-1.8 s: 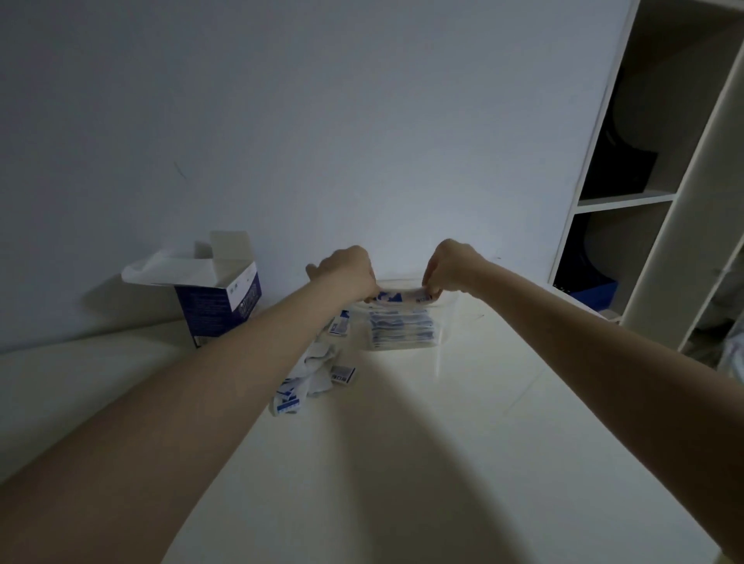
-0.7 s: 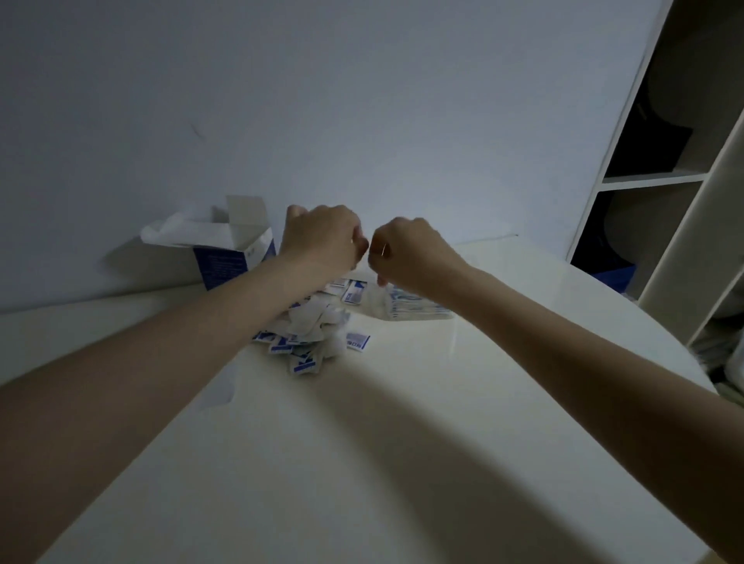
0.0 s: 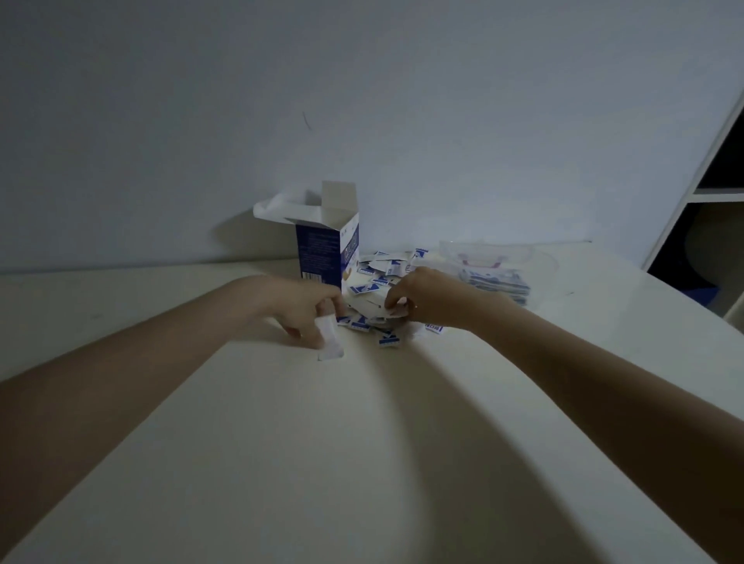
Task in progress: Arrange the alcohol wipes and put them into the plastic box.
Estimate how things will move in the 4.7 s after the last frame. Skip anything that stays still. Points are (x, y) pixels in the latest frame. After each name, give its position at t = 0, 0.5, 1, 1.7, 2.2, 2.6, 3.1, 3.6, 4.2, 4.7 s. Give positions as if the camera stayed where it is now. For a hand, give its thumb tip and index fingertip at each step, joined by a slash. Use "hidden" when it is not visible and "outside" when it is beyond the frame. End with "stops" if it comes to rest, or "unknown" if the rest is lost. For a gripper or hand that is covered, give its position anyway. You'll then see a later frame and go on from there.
bunch of blue-and-white wipe packets: (393, 309) (400, 291) (414, 288) (405, 276) (442, 306) (438, 317) (444, 285) (418, 297) (420, 279) (413, 308)
left hand: (317, 341)/(340, 319) (353, 302)/(331, 291) (342, 297)/(352, 287) (386, 266)/(397, 260) (398, 321)/(395, 300) (402, 311)/(388, 317) (378, 290)/(375, 280) (382, 295)/(375, 272) (405, 288)/(402, 289) (371, 307)/(376, 300)
right hand: (402, 304)/(386, 306) (408, 280)/(414, 280) (407, 283)/(407, 297) (397, 263)/(389, 265) (446, 296)/(441, 297) (439, 321)/(423, 304) (432, 270)/(439, 274) (429, 280)/(420, 283) (410, 270)/(413, 276) (426, 304)/(427, 311)

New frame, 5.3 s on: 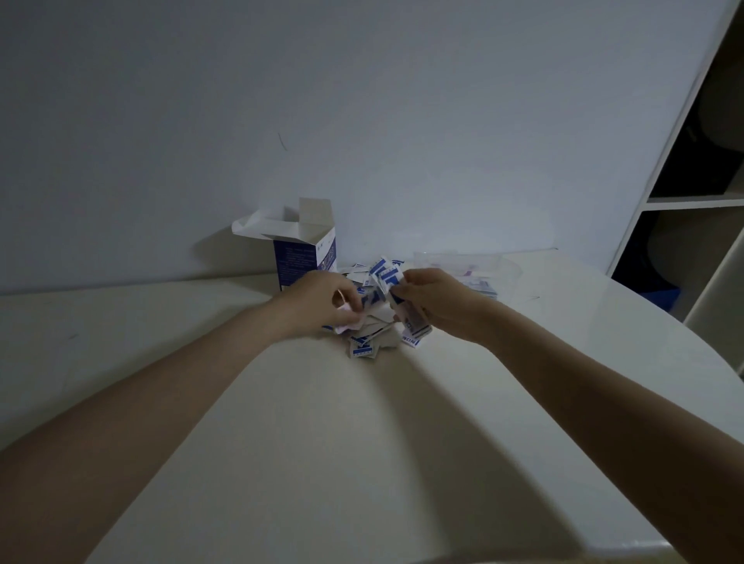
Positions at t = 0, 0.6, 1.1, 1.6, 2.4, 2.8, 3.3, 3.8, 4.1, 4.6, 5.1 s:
bunch of blue-and-white wipe packets: (402, 299) (421, 285) (429, 278) (435, 291) (448, 342) (452, 342) (470, 232) (466, 265) (466, 276) (466, 285) hidden
left hand: (361, 316)/(358, 314) (370, 312)/(388, 307) (386, 261)/(386, 267) (416, 297)/(416, 298) (433, 354)/(433, 342) (430, 342)/(433, 342) (446, 226)/(440, 227) (445, 260)/(438, 249) (442, 267)/(437, 247) (449, 272)/(440, 265) (441, 230)/(435, 225)
right hand: (394, 290)/(400, 297) (423, 280)/(420, 267) (423, 265)/(420, 270) (425, 279)/(428, 285) (461, 355)/(457, 329) (487, 341)/(478, 343) (502, 244)/(496, 244) (491, 262)/(490, 261) (492, 267)/(490, 263) (477, 276)/(488, 267) (472, 237)/(469, 237)

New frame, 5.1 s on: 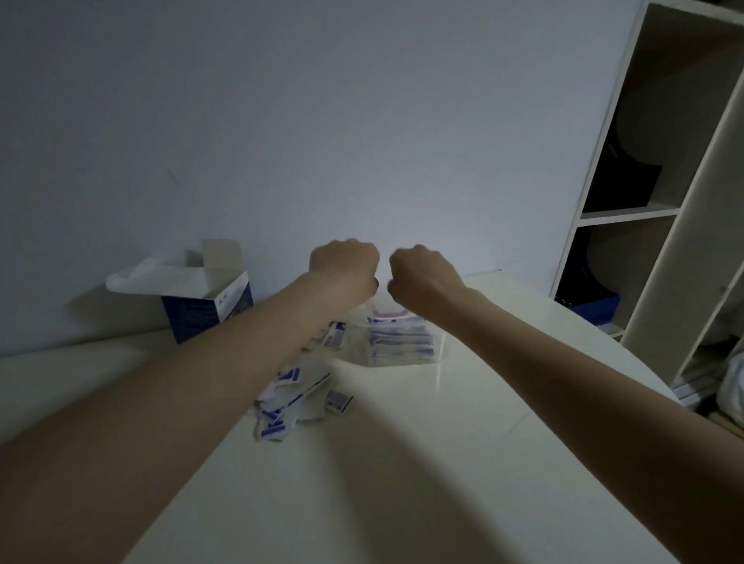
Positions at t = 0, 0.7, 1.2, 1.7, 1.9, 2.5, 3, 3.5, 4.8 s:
bunch of blue-and-white wipe packets: hidden (272, 376) (280, 341) (293, 320) (279, 343) (337, 377) (319, 331) (347, 357) (352, 355)
left hand: (368, 269)/(362, 262) (252, 408)/(259, 365) (222, 379)/(201, 385) (229, 360)/(228, 368) (251, 359)/(244, 372) (281, 357)/(268, 359) (302, 350)/(309, 345) (280, 379)/(286, 369) (324, 376)/(324, 357)
right hand: (402, 274)/(400, 274) (287, 383)/(290, 359) (294, 333)/(296, 329) (314, 317)/(299, 302) (290, 345)/(289, 335) (351, 373)/(348, 376) (325, 333)/(320, 334) (362, 350)/(355, 347) (374, 341)/(363, 340)

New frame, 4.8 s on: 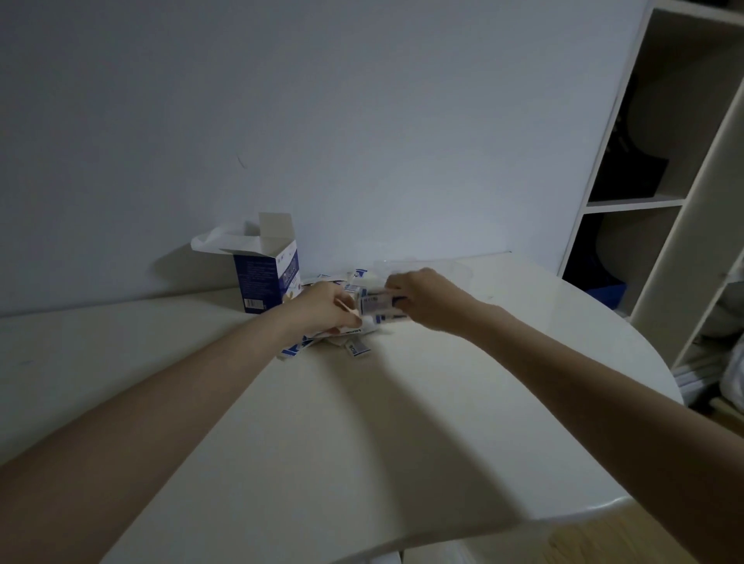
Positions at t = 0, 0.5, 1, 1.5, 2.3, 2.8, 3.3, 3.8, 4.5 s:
bunch of blue-and-white wipe packets: (384, 305) (409, 338) (418, 254) (422, 287) hidden hidden hidden hidden hidden
bunch of blue-and-white wipe packets: hidden hidden hidden hidden hidden (335, 334) (353, 299) (371, 275) (357, 315)
left hand: (362, 320)/(360, 307) (390, 346)/(383, 344) (389, 248)/(390, 246) (400, 264)/(394, 273) (389, 231)/(383, 240) (318, 346)/(326, 326) (336, 300)/(332, 293) (306, 303)/(316, 301) (317, 307)/(319, 297)
right hand: (402, 293)/(392, 293) (436, 341)/(432, 341) (440, 245)/(438, 246) (441, 279)/(443, 280) (416, 240)/(411, 245) (335, 330)/(331, 325) (348, 312)/(364, 303) (361, 266)/(351, 295) (344, 313)/(339, 307)

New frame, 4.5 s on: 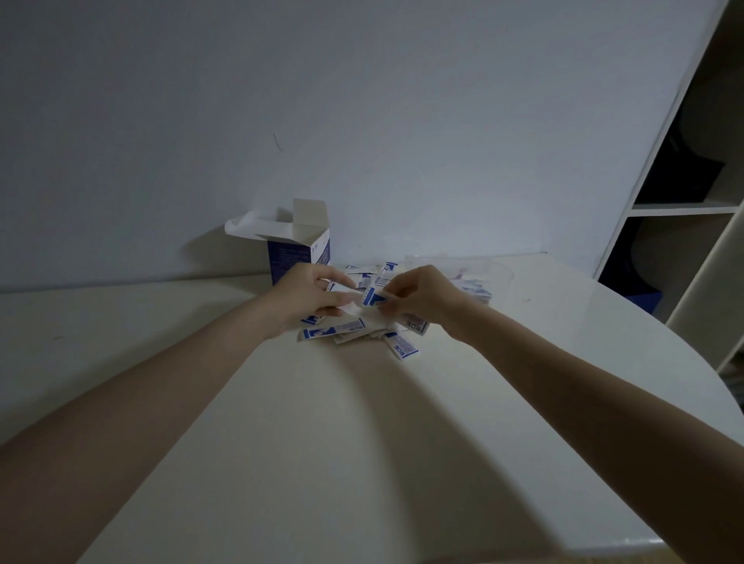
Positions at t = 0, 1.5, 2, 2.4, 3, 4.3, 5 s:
bunch of blue-and-white wipe packets: (394, 310) (404, 297) (377, 307) (390, 340) (383, 301) (448, 239) (467, 274)
left hand: (353, 300)/(356, 290) (344, 293)/(347, 291) (350, 319)/(369, 301) (335, 341)/(321, 338) (350, 319)/(363, 311) (413, 238)/(415, 237) (458, 266)/(439, 284)
right hand: (380, 308)/(375, 302) (399, 287)/(392, 285) (371, 295)/(361, 287) (398, 332)/(391, 329) (387, 310)/(386, 310) (479, 234)/(474, 231) (490, 266)/(480, 261)

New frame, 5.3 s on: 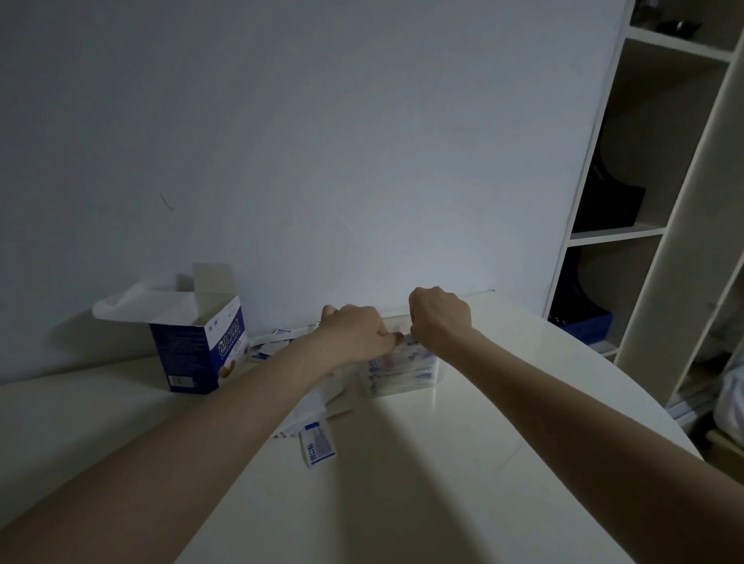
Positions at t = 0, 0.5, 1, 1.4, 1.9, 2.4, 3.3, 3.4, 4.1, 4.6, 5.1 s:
blue-and-white wipe packet: hidden hidden hidden hidden hidden hidden (407, 317) (405, 329) (407, 341) (395, 342) hidden
left hand: (402, 327)/(373, 357) (389, 307)/(370, 330) (394, 305)/(382, 323) (397, 285)/(375, 316) (400, 290)/(375, 326) (404, 300)/(376, 332) (389, 310)/(391, 316) (383, 313)/(388, 320) (395, 308)/(369, 335) (376, 269)/(364, 290) (269, 425)/(266, 423)
right hand: (430, 322)/(420, 318) (415, 325)/(419, 330) (423, 330)/(428, 327) (426, 324)/(430, 317) (400, 353)/(420, 335) (420, 341)/(426, 335) (408, 310)/(405, 303) (409, 321)/(409, 314) (425, 326)/(427, 327) (394, 285)/(391, 295) (290, 410)/(293, 401)

